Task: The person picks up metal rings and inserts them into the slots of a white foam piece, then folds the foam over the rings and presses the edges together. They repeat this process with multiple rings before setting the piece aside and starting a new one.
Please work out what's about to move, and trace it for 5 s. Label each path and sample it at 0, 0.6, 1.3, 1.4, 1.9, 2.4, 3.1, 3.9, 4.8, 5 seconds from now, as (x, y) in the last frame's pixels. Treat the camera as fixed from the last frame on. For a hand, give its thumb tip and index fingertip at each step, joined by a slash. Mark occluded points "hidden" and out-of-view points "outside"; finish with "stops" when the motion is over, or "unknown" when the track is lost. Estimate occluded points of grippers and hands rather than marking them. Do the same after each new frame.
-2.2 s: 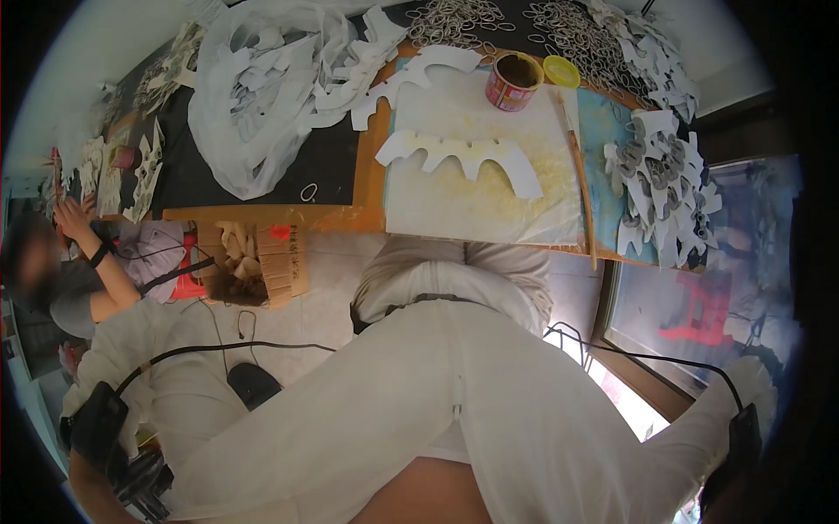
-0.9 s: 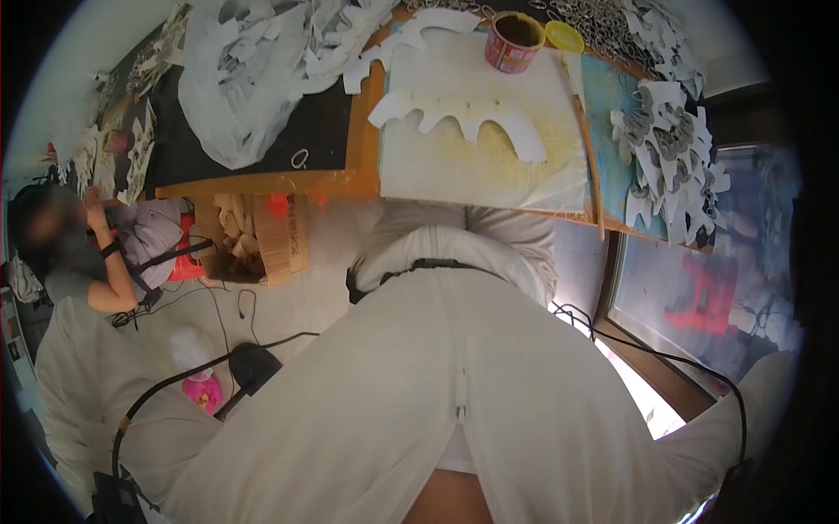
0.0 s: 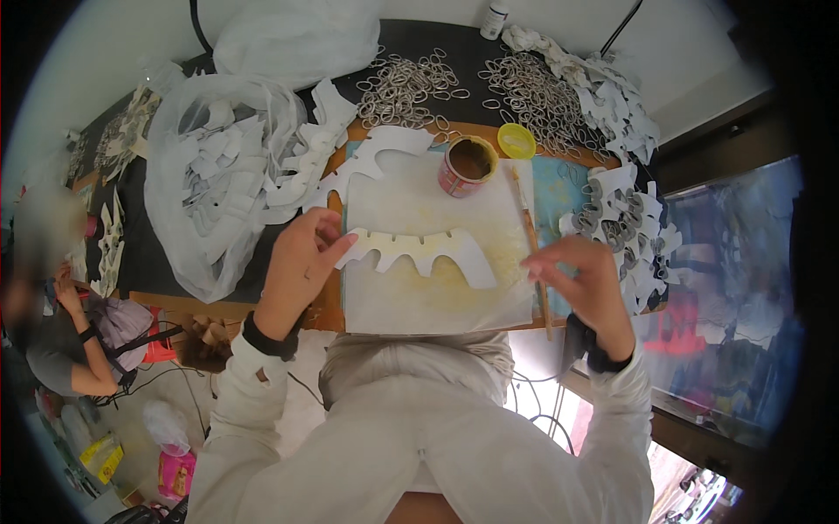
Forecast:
white scalloped foam piece with slots: (422, 248) (416, 251) (510, 313) (541, 323) (451, 302) (424, 313) (430, 309) (414, 321) (446, 282) (449, 286)
oval metal ring: hidden hidden hidden hidden (423, 297) (408, 297) (404, 294) hidden (452, 312) (457, 319)
left hand: (349, 241)/(337, 227) (353, 253)/(341, 249) (430, 400)/(427, 390) (435, 398)/(431, 377) (390, 307)/(381, 305) (393, 315)/(384, 306) (387, 310)/(379, 304) (381, 297)/(378, 295) (443, 304)/(435, 310) (448, 313)/(439, 318)
right hand: (537, 270)/(531, 268) (447, 97)/(441, 87) (468, 86)/(458, 74) (483, 75)/(475, 67) (429, 301)/(429, 286) (416, 294)/(413, 280) (409, 299)/(414, 288) (419, 313)/(415, 303) (471, 335)/(474, 332) (461, 345)/(474, 340)

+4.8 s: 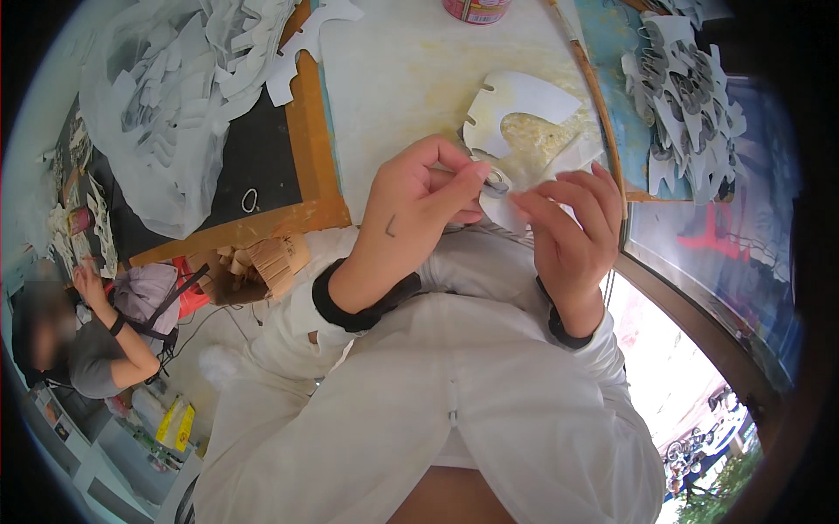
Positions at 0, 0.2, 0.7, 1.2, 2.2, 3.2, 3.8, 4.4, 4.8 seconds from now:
white scalloped foam piece with slots: (482, 138) (487, 143) (496, 147) (494, 143) (488, 141) (478, 140) (458, 134) (458, 135) (466, 139)
oval metal ring: (497, 179) (505, 189) (520, 198) (517, 201) (485, 193) (462, 197) hidden hidden hidden
left hand: (483, 168)/(472, 178) (491, 181)/(480, 190) (505, 184)/(494, 200) (510, 180)/(493, 195) (480, 212)/(464, 195) (466, 207)/(471, 190) (464, 185)/(461, 183) (465, 201)/(464, 210) (487, 216)/(472, 193)
right hand: (526, 211)/(531, 207) (514, 227)/(533, 219) (532, 226)/(533, 212) (536, 239)/(527, 224) (496, 206)/(510, 186) (496, 191)/(502, 185) (480, 184)/(505, 163) (469, 229)/(479, 206) (484, 198)/(488, 189)

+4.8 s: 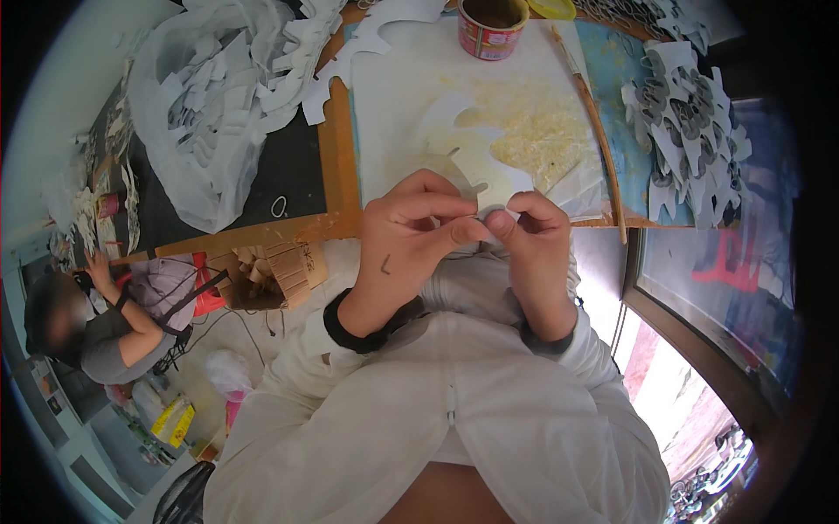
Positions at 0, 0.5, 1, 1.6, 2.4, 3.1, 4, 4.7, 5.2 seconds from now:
white scalloped foam piece with slots: (472, 164) (474, 150) (488, 151) (498, 173) (430, 114) (474, 142) (465, 168) (440, 182) (441, 186)
oval metal ring: hidden hidden hidden hidden (363, 143) (418, 168) (410, 157) (385, 166) (391, 166)
oval metal ring: hidden hidden hidden hidden hidden hidden (505, 116) (415, 168) (422, 172)
left hand: (487, 232)/(475, 212) (475, 196)/(471, 194) (478, 200)/(479, 213) (496, 226)/(482, 209) (382, 158)/(362, 142) (405, 181)/(404, 167) (403, 171)/(408, 165) (400, 181)/(394, 181) (396, 175)/(397, 175)
right hand: (486, 217)/(491, 210) (493, 206)/(488, 192) (486, 223)/(494, 217) (463, 232)/(472, 212) (653, 72)/(655, 71) outside (532, 90)/(510, 76) (424, 160)/(415, 149) (435, 163)/(423, 153)

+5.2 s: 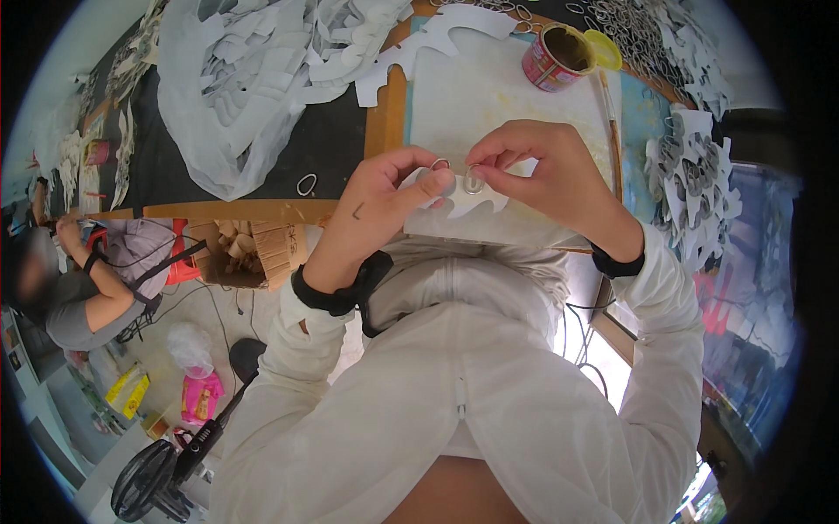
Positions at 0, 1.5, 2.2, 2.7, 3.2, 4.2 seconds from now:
white scalloped foam piece with slots: (485, 196) (496, 171) (499, 210) (515, 218) (507, 232) (525, 208)
oval metal ring: (440, 166) (446, 194) (454, 245) (448, 209) (458, 216) hidden
oval metal ring: (473, 179) (472, 184) (490, 227) (486, 210) (493, 217) (528, 221)
left hand: (446, 177)/(441, 176) (457, 188)/(445, 174) (454, 219)/(466, 219) (477, 219)/(480, 202) (489, 240)/(486, 222) (518, 211)/(512, 214)
right hand: (488, 174)/(479, 162) (500, 177)/(499, 149) (507, 208)/(503, 198) (527, 256)/(515, 249) (514, 232)/(511, 219) (538, 239)/(547, 238)

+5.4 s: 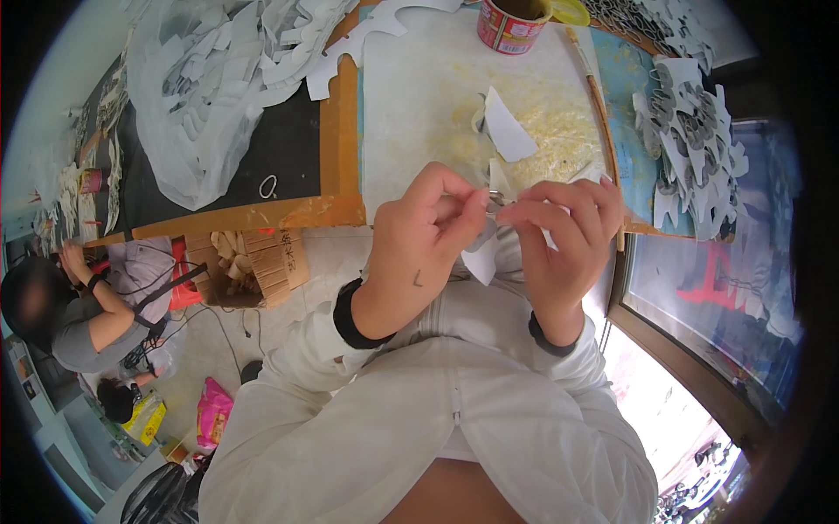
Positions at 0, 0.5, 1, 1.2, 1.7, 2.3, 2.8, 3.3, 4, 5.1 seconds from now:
white scalloped foam piece with slots: (498, 181) (494, 180) (508, 180) (505, 181) (509, 177) (515, 174) (515, 180) (523, 177) (514, 180) (527, 200)
oval metal ring: (494, 202) (490, 182) (506, 196) (506, 196) (510, 190) (498, 184) (509, 201) (526, 201) (513, 201) (528, 216)
left hand: (480, 199)/(464, 203) (474, 178)/(459, 185) (489, 192)/(477, 200) (493, 189)/(480, 198) (499, 182)/(482, 187) (500, 192)/(485, 183) (498, 203)/(492, 203) (513, 201)/(503, 204) (502, 209)/(494, 209) (507, 223)/(499, 223)
right hand: (507, 214)/(515, 212) (502, 234)/(548, 206) (523, 220)/(520, 211) (516, 228)/(509, 227) (510, 235)/(503, 219) (536, 231)/(558, 204) (526, 211)/(537, 191) (535, 201)/(543, 196) (526, 213)/(543, 191) (532, 226)/(543, 211)

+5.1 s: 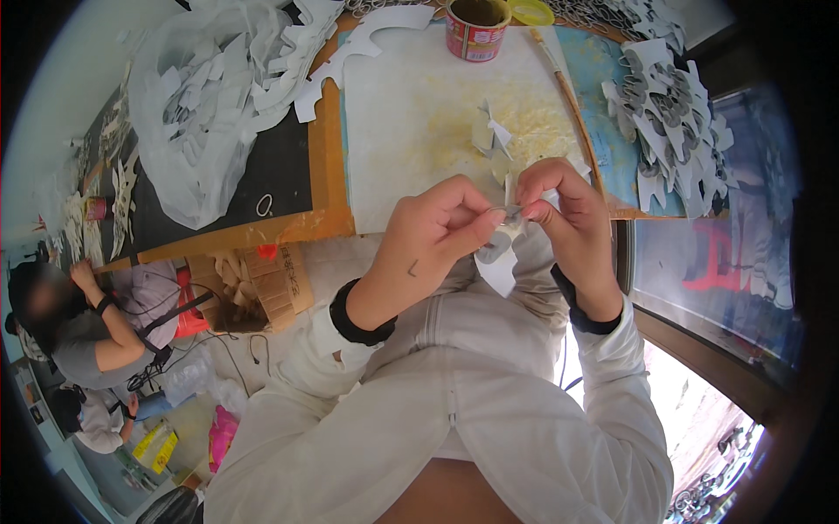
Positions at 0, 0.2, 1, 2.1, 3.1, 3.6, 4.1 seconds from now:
white scalloped foam piece with slots: (505, 196) (502, 196) (491, 173) (493, 180) (505, 189) (500, 176) (500, 166)
oval metal ring: hidden hidden hidden hidden (505, 247) (498, 244) (485, 244)
oval metal ring: (507, 212) (501, 213) (491, 197) hidden hidden (481, 206) (481, 214)
left hand: (488, 221)/(480, 222) (494, 224)/(483, 227) (488, 215)/(489, 196) (471, 175)/(476, 193) (489, 186)/(493, 211) (503, 208)/(467, 164) (499, 224)/(455, 190)
right hand: (513, 222)/(521, 205) (514, 206)/(522, 199) (513, 185)/(516, 175) (519, 200)/(548, 163) (534, 236)/(526, 228) (553, 244)/(535, 213) (507, 215)/(504, 210)

